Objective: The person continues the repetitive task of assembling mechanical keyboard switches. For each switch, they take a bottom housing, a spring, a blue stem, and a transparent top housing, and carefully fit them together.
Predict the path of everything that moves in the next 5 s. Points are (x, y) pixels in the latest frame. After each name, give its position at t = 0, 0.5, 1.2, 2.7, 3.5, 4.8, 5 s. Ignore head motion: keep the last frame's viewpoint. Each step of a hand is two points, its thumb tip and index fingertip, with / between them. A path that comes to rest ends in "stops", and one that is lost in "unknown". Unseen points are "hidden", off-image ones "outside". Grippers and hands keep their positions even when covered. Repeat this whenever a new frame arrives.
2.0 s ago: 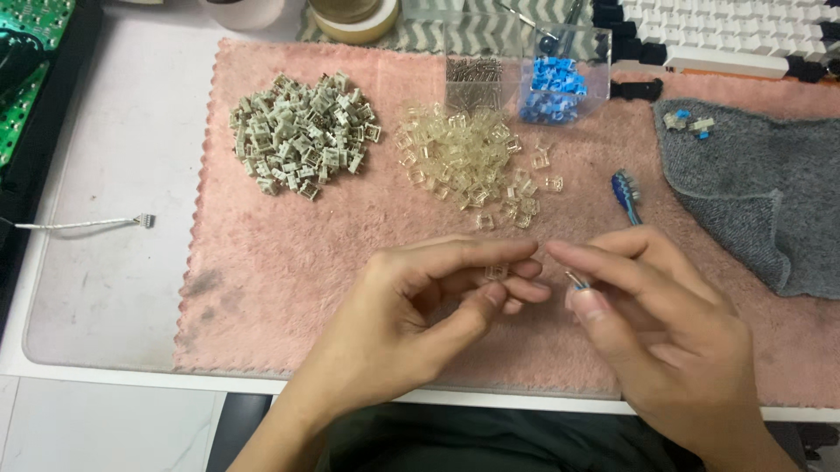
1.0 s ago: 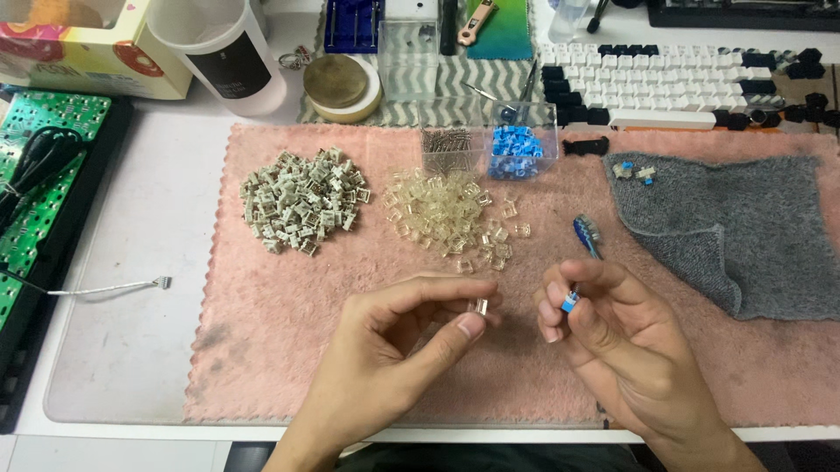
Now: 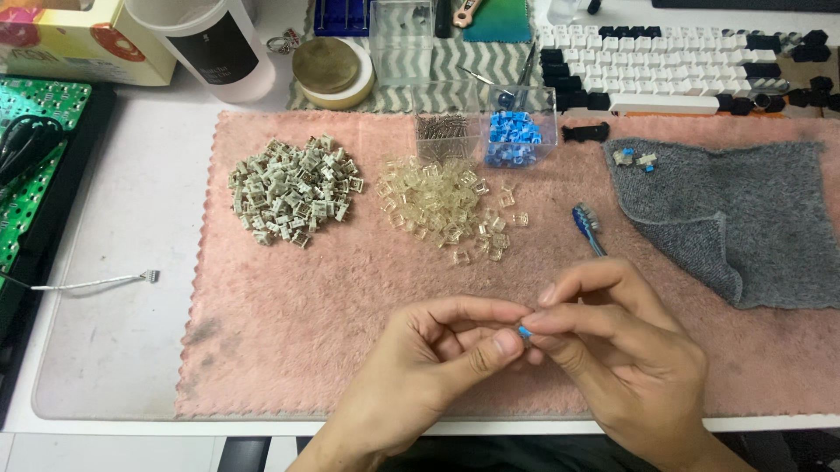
transparent switch top housing: (518, 332) (522, 331) (527, 336) (517, 317) (467, 272) (460, 299) (456, 301)
blue switch stem: (524, 332) (523, 331) (529, 334) (519, 318) (465, 269) (453, 300) (449, 302)
small metal spring: hidden hidden hidden (541, 321) (479, 279) (472, 305) (467, 307)
left hand: (514, 354)/(529, 325) (520, 354)/(530, 321) (525, 355)/(530, 325) (514, 345)/(522, 308) (456, 293)/(475, 262) (452, 324)/(467, 292) (451, 328)/(462, 296)
right hand: (542, 340)/(532, 327) (543, 340)/(535, 331) (557, 341)/(547, 333) (536, 336)/(580, 321) (526, 313)/(529, 297) (500, 332)/(510, 284) (499, 342)/(525, 288)

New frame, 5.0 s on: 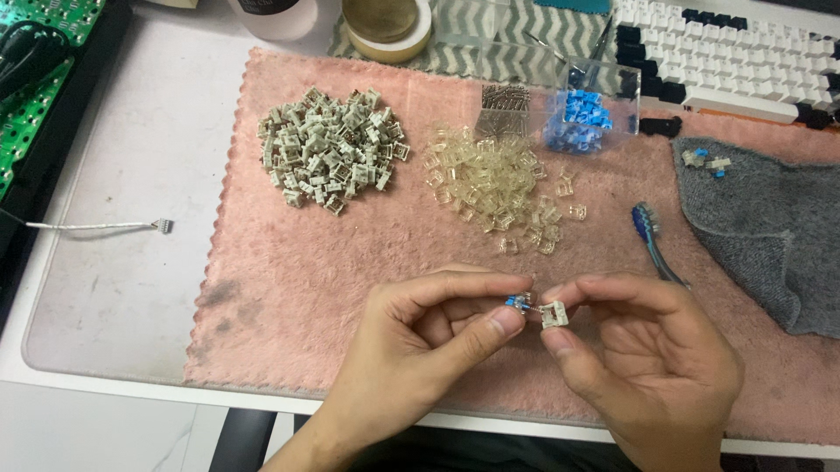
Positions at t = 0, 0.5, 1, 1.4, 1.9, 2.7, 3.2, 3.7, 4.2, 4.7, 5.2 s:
transparent switch top housing: (522, 302) (526, 312) (526, 313) (529, 313) (536, 321) (528, 368) (519, 368) (529, 345) (547, 360) (566, 376) hidden
blue switch stem: (514, 302) (519, 310) (518, 310) (522, 312) (527, 320) (522, 370) hidden hidden hidden (558, 370) (557, 362)
off-white switch bottom housing: (554, 315) (551, 315) (555, 316) (554, 318) (551, 323) (540, 365) (530, 364) (538, 341) (582, 354) (580, 380) (573, 377)
left hand: (515, 331)/(528, 296) (519, 345)/(533, 303) (519, 344)/(533, 304) (523, 344)/(534, 306) (528, 351)/(531, 314) (508, 370)/(521, 368) (505, 355)/(514, 365) (503, 341)/(531, 348) (539, 401)/(581, 370) (568, 393)/(570, 378) (563, 388)/(576, 364)
right hand: (548, 347)/(590, 293) (550, 345)/(594, 302) (554, 342)/(587, 307) (552, 340)/(574, 312) (542, 341)/(562, 321) (550, 399)/(543, 382) (555, 401)/(543, 385) (542, 398)/(536, 363) (562, 397)/(599, 355) (606, 458)/(579, 400) (581, 390)/(566, 367)

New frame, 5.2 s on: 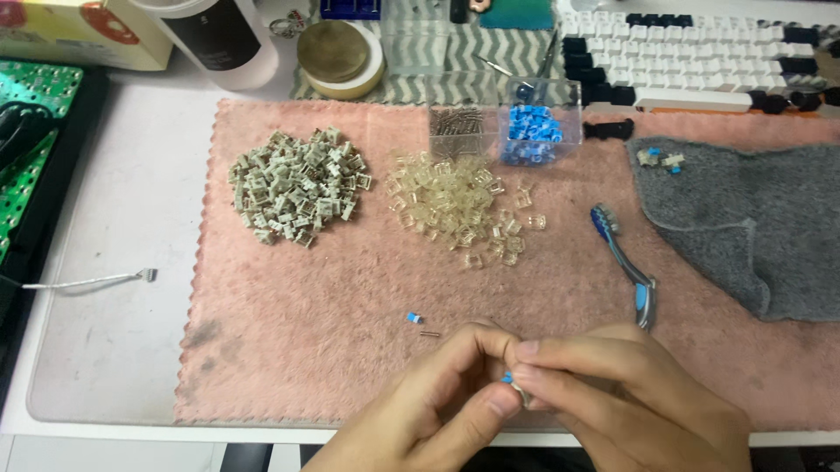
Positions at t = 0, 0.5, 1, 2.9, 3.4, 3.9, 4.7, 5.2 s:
off-white switch bottom housing: (520, 392) (518, 390) (716, 185) hidden (693, 161) stops
off-white switch bottom housing: hidden hidden hidden hidden hidden hidden (301, 224) (499, 304)
left hand: (513, 403)/(532, 377) (503, 393)/(525, 375) (449, 359)/(458, 317) unknown
right hand: (531, 404)/(513, 383) (552, 395)/(523, 376) (723, 209)/(716, 186) (537, 138)/(535, 113) (473, 238)/(473, 221) (479, 242)/(482, 238) (496, 269)/(500, 263) (658, 334)/(612, 316)

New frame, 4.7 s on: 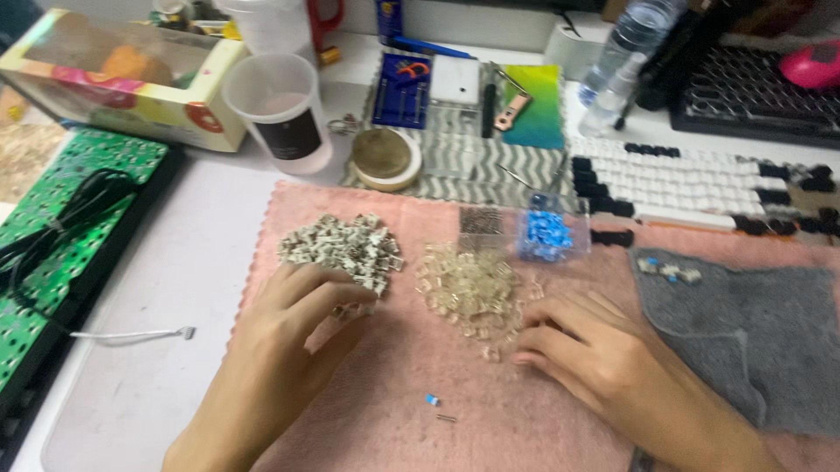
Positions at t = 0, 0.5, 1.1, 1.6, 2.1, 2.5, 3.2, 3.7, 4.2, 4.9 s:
blue and gray toothbrush: (639, 459) (639, 459) (752, 458) outside outside outside outside outside outside outside
off-white switch bottom housing: (349, 309) (520, 402) (595, 465) outside (580, 465) (589, 463) (594, 462) (583, 469) (566, 471) hidden
left hand: (368, 326)/(375, 310) (518, 430)/(517, 403) outside/(573, 420) outside/(556, 380) outside/(554, 379) outside/(572, 401) outside/(609, 452) outside/(578, 402) outside/(580, 425) outside/(587, 427)
right hand: (520, 368)/(524, 361) (671, 447)/(626, 423) (705, 451)/outside outside outside outside outside outside outside outside

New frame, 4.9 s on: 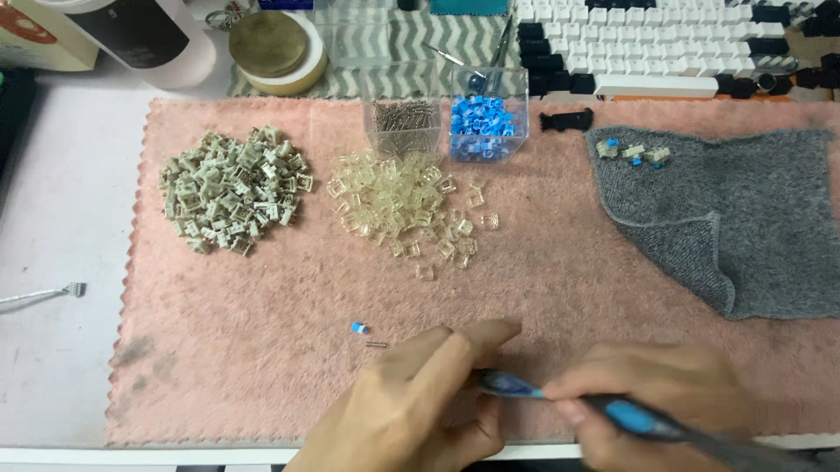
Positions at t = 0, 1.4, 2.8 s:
blue and gray toothbrush: (637, 418) (678, 416) (628, 397)
left hand: (484, 410)/(515, 335) (537, 382)/(530, 359) (463, 380)/(448, 366)
right hand: (555, 413)/(544, 405) (596, 386)/(589, 374) (518, 375)/(508, 374)

